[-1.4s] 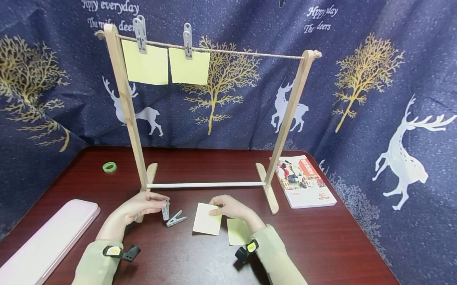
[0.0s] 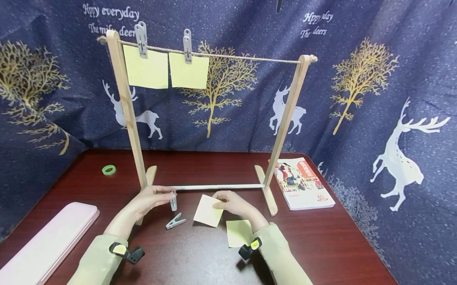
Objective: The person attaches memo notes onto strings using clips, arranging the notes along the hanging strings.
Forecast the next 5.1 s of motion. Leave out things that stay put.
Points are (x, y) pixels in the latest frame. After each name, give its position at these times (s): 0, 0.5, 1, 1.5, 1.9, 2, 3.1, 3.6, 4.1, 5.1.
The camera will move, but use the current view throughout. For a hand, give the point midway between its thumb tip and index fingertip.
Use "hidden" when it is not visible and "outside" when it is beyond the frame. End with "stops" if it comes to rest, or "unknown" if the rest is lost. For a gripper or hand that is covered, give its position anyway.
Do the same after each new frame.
gray clothespin: (174, 201) (176, 180) (181, 156) (188, 130) (197, 102) (199, 97) (220, 40) (223, 43) (226, 48) (229, 53)
yellow memo note: (208, 211) (212, 201) (215, 179) (219, 155) (223, 131) (224, 129) (227, 87) (228, 81) (227, 78) (228, 77)
left hand: (173, 194) (174, 173) (179, 152) (188, 125) (198, 99) (200, 94) (222, 29) (228, 26) (231, 29) (233, 36)
right hand: (210, 207) (214, 197) (218, 176) (224, 152) (228, 130) (229, 127) (234, 88) (235, 82) (234, 80) (233, 78)

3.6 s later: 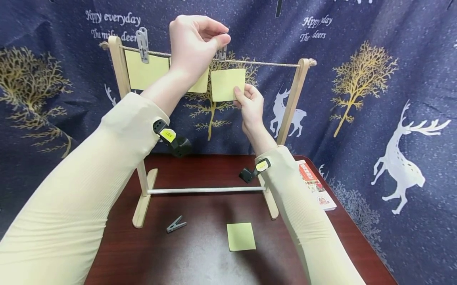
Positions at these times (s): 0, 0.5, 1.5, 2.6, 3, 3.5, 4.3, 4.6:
gray clothespin: (223, 48) (225, 52) (229, 57) stops
left hand: (227, 31) (230, 34) (233, 41) (234, 40) (234, 41) (234, 44) stops

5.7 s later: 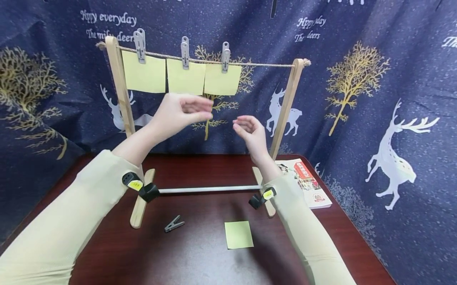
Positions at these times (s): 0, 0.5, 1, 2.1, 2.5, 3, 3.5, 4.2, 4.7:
yellow memo note: (239, 234) (239, 234) (239, 234) (239, 234) (239, 233) (236, 229) (232, 225) stops
left hand: (211, 108) (195, 145) (182, 175) (176, 219) (176, 224) (176, 225) (178, 225) stops
right hand: (234, 121) (228, 156) (226, 182) (224, 227) (224, 228) (222, 224) (222, 218) stops

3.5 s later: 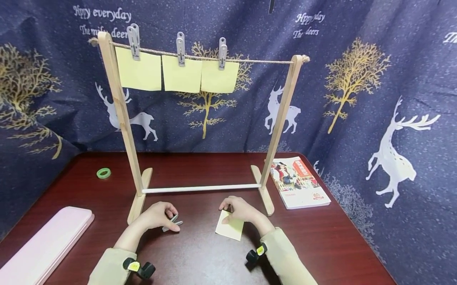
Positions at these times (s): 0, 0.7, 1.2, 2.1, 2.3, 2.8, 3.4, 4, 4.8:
gray clothespin: (173, 223) (173, 222) (175, 220) (174, 220) (174, 220) (174, 221) (174, 221) (174, 221) (179, 214)
yellow memo note: (230, 225) (229, 226) (229, 227) (228, 223) (228, 221) (227, 217) (227, 213) stops
left hand: (176, 225) (176, 225) (177, 225) (177, 223) (177, 222) (177, 222) (177, 222) (177, 222) (182, 214)
right hand: (221, 217) (224, 217) (221, 218) (225, 214) (225, 213) (226, 214) (228, 213) stops

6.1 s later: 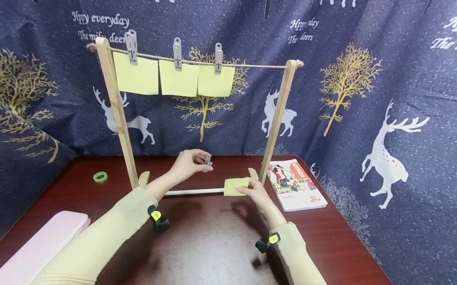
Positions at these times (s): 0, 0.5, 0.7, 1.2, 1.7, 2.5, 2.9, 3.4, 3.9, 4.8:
gray clothespin: (208, 161) (219, 140) (226, 132) (238, 116) (248, 96) (262, 60) (261, 51) (261, 53) (260, 56) (257, 63)
yellow memo note: (236, 187) (241, 173) (243, 165) (247, 145) (247, 131) (247, 117) (248, 110) (251, 99) (252, 94) (253, 87)
left hand: (210, 162) (222, 141) (228, 132) (242, 115) (252, 90) (265, 53) (266, 44) (265, 43) (264, 46) (261, 52)
right hand: (235, 187) (241, 171) (243, 164) (247, 144) (247, 129) (248, 113) (250, 108) (253, 97) (254, 91) (255, 84)

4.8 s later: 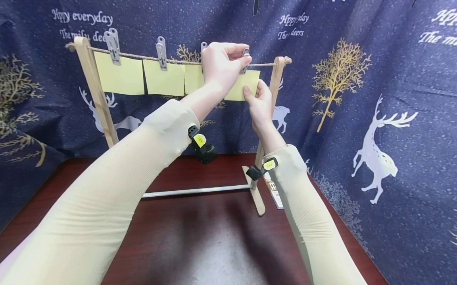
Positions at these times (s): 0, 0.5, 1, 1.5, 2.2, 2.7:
left hand: (248, 49) (249, 51) (247, 52) (248, 50) (242, 48) (232, 75)
right hand: (245, 81) (245, 81) (244, 83) (242, 88) (242, 94) (238, 104)

